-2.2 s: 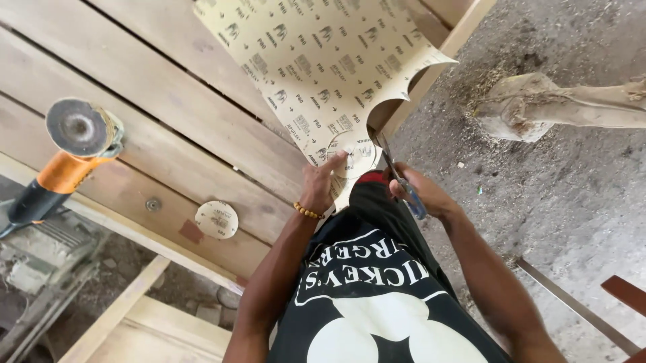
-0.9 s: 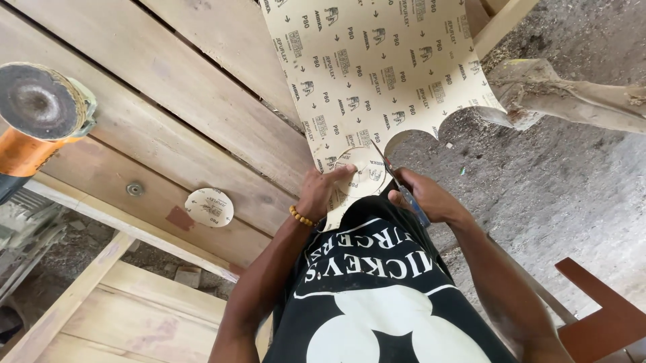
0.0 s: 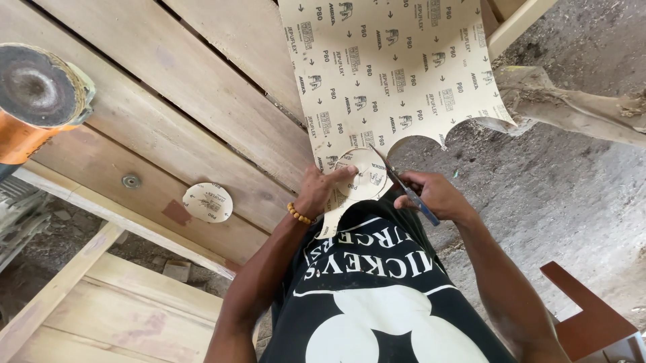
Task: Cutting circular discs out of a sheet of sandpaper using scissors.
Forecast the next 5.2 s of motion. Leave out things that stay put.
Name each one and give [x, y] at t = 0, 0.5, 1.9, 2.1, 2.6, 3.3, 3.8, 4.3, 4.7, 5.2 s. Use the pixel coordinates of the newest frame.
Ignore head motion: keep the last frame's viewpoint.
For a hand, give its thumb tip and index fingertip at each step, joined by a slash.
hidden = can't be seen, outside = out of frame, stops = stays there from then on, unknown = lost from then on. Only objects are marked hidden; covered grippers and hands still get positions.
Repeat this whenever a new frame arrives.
blue-handled scissors: [394, 175] [394, 175] [405, 177] [405, 173] [405, 172] [440, 192] [379, 124] [375, 107] [360, 116] [373, 140]
large sandpaper sheet: [389, 71] [396, 72] [431, 82] [430, 80] [425, 73] [424, 53] [434, 44] [440, 37] [453, 25] [437, 33]
sandpaper disc with centre hole: [360, 174] [359, 175] [363, 182] [362, 183] [362, 182] [346, 146] [347, 151] [330, 125] [316, 119] [299, 112]
left hand: [365, 162]/[349, 180] [357, 171]/[347, 174] [362, 175]/[356, 170] [360, 173]/[353, 166] [359, 174]/[356, 165] [344, 141]/[332, 132] [354, 142]/[337, 138] [311, 170]/[314, 142] [319, 114]/[313, 108] [293, 114]/[293, 94]
right hand: [392, 203]/[393, 185] [396, 199]/[395, 181] [400, 208]/[388, 175] [404, 202]/[397, 167] [411, 203]/[398, 165] [421, 225]/[422, 202] [364, 146]/[373, 130] [352, 122]/[365, 110] [337, 135]/[348, 119] [380, 142]/[366, 157]

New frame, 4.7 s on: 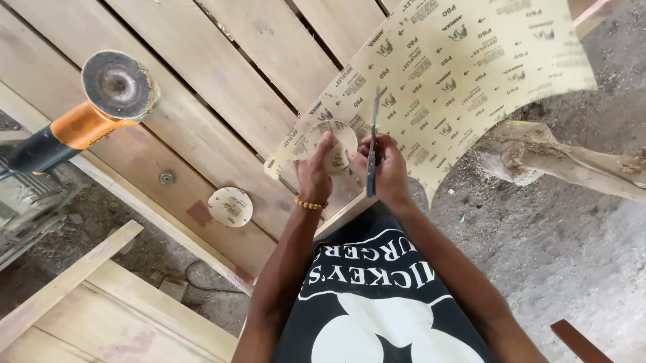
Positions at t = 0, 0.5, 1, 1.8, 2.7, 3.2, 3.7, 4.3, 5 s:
blue-handled scissors: [372, 143] [382, 165] [368, 158] [361, 157] [364, 137] [367, 130] [373, 123] [382, 111] [392, 104]
large sandpaper sheet: [454, 76] [441, 83] [443, 82] [459, 66] [473, 54] [475, 66] [472, 63] [491, 69] [502, 80]
sandpaper disc with centre hole: [332, 145] [315, 140] [313, 147] [318, 145] [326, 130] [324, 128] [326, 125] [337, 116] [344, 114]
left hand: [334, 142]/[329, 137] [309, 142]/[312, 124] [314, 150]/[309, 145] [313, 162]/[316, 134] [329, 138]/[326, 118] [331, 119]/[325, 119] [344, 113]/[338, 111] [345, 119]/[350, 101] [346, 114]/[352, 115]
right hand: [351, 158]/[361, 146] [389, 166]/[374, 181] [365, 165]/[359, 169] [351, 172]/[347, 152] [356, 161]/[357, 135] [360, 158]/[360, 135] [363, 151]/[363, 118] [377, 145]/[377, 111] [389, 145]/[387, 113]

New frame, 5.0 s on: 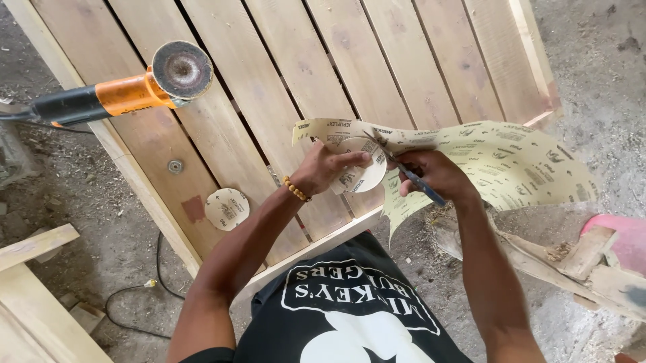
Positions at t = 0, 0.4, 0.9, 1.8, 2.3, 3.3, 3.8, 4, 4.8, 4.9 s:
blue-handled scissors: [399, 165] [412, 165] [432, 165] [440, 166] [437, 165] [517, 99] [515, 107] [482, 146] [531, 122] [529, 120]
large sandpaper sheet: [485, 161] [495, 161] [511, 164] [474, 209] [453, 218] [431, 221] [422, 221] [422, 225] [449, 240] [449, 243]
sandpaper disc with centre hole: [360, 164] [371, 165] [382, 165] [390, 168] [383, 170] [434, 109] [441, 68] [466, 70] [517, 105] [515, 108]
left hand: [364, 164]/[365, 167] [388, 159]/[385, 161] [399, 161]/[396, 158] [407, 166]/[412, 142] [407, 171]/[409, 139] [386, 119]/[403, 59] [453, 27]/[438, 30] [492, 18]/[467, 30] [562, 69]/[534, 77] [568, 73]/[536, 81]
right hand: [393, 197]/[392, 172] [406, 195]/[404, 170] [422, 199]/[417, 163] [427, 202]/[439, 178] [423, 197]/[429, 170] [456, 105]/[481, 88] [491, 123]/[481, 100] [458, 179]/[452, 149] [487, 155]/[512, 116] [486, 154]/[513, 114]

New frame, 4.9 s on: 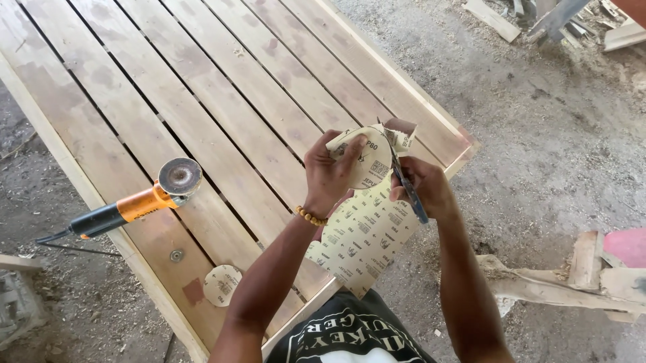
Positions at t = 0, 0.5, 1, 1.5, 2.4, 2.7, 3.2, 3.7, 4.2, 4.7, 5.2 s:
blue-handled scissors: [399, 172] [400, 169] [401, 172] [397, 179] [381, 182] [394, 184] [381, 226] stops
large sandpaper sheet: [363, 234] [359, 235] [350, 237] [341, 243] [327, 201] stops
sandpaper disc with centre hole: [362, 158] [365, 161] [366, 169] [359, 176] [354, 211] [353, 202] [349, 200] [348, 202] [344, 204] [345, 208] [348, 214]
left hand: [371, 138]/[363, 145] [373, 143]/[363, 147] [373, 151]/[366, 151] [367, 162]/[360, 162] [370, 212]/[360, 167] [359, 202]/[352, 193] [357, 193]/[347, 189] [354, 195]/[346, 191] [352, 199]/[344, 193] [355, 204]/[349, 196] [357, 210]/[350, 203]
right hand: [387, 198]/[392, 174] [391, 196]/[395, 169] [394, 198]/[391, 181] [397, 192]/[391, 186] [368, 202]/[373, 179] [372, 193]/[382, 182] [368, 239]/[367, 225] [365, 235]/[366, 228] [368, 242]/[369, 224] [371, 245]/[373, 225] [377, 249]/[377, 229]

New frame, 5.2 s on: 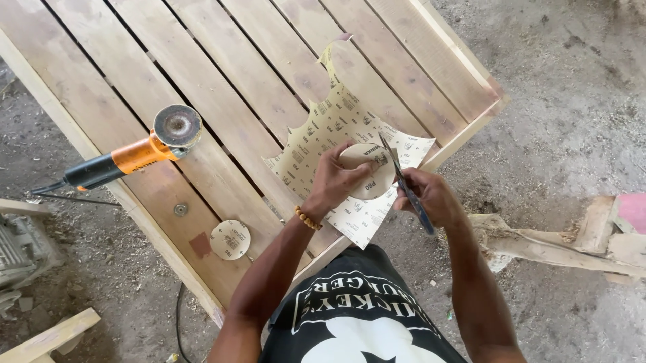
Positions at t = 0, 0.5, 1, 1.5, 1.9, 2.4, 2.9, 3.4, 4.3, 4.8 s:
blue-handled scissors: [401, 180] [401, 190] [438, 217] [383, 199] [384, 193] [412, 183] [465, 201] [350, 186] [341, 185] [340, 183]
large sandpaper sheet: [345, 154] [345, 154] [345, 154] [345, 154] [345, 154] [345, 154] [377, 144] [389, 149] stops
sandpaper disc with centre hole: [366, 170] [366, 181] [374, 205] [355, 214] [350, 208] [375, 199] [418, 200] [334, 197] stops
sandpaper disc: hidden hidden hidden hidden [296, 211] [269, 221] [242, 231] stops
small dark red sandpaper scrap: hidden hidden [366, 162] [366, 162] [366, 162] [366, 162] [373, 139] [378, 146] stops
left hand: [377, 167]/[370, 158] [377, 181]/[372, 169] [383, 205]/[379, 194] [341, 205]/[349, 207] [288, 210]/[292, 206] [295, 163]/[280, 142] [309, 185]/[305, 184] [323, 206]/[316, 198] [322, 201]/[317, 195] [322, 200]/[316, 192]
right hand: [393, 207]/[395, 185] [394, 219]/[395, 197] [421, 223]/[422, 213] [369, 212]/[381, 197] [371, 205]/[376, 189] [396, 197]/[405, 183] [438, 204]/[455, 188] [344, 193]/[354, 181] [349, 197]/[346, 183] [349, 195]/[346, 181]

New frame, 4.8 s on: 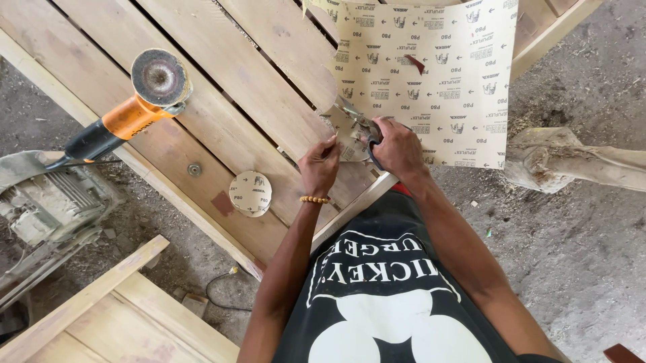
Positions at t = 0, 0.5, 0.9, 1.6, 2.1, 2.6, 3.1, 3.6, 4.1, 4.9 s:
blue-handled scissors: [364, 124] [414, 161] [456, 174] [493, 179] [489, 180] [483, 168] [492, 161] [494, 163] [496, 157] [498, 152]
large sandpaper sheet: [426, 83] [433, 84] [456, 85] [474, 79] outside outside outside outside outside outside
sandpaper disc with centre hole: [352, 138] [363, 143] [412, 155] [440, 168] [450, 123] [452, 108] [456, 108] [452, 114] [450, 114] [439, 117]
small dark red sandpaper scrap: [416, 64] [422, 64] [435, 55] [431, 47] [346, 29] [336, 92] [332, 94] [333, 91] [335, 80] [343, 64]
left hand: [342, 146]/[336, 137] [350, 148]/[344, 141] [399, 169]/[389, 165] [406, 172]/[430, 149] [413, 131]/[440, 108] [410, 127]/[439, 95] [407, 127]/[444, 98] [404, 128]/[437, 106] [402, 124]/[431, 105] [418, 117]/[424, 91]
right hand: [375, 139]/[371, 121] [390, 173]/[409, 160] [434, 171]/[448, 172] [466, 176]/[469, 173] [466, 195]/[459, 170] [454, 177]/[463, 160] [458, 183]/[472, 153] [465, 184]/[474, 153] [463, 188]/[480, 152] [467, 187]/[482, 147]

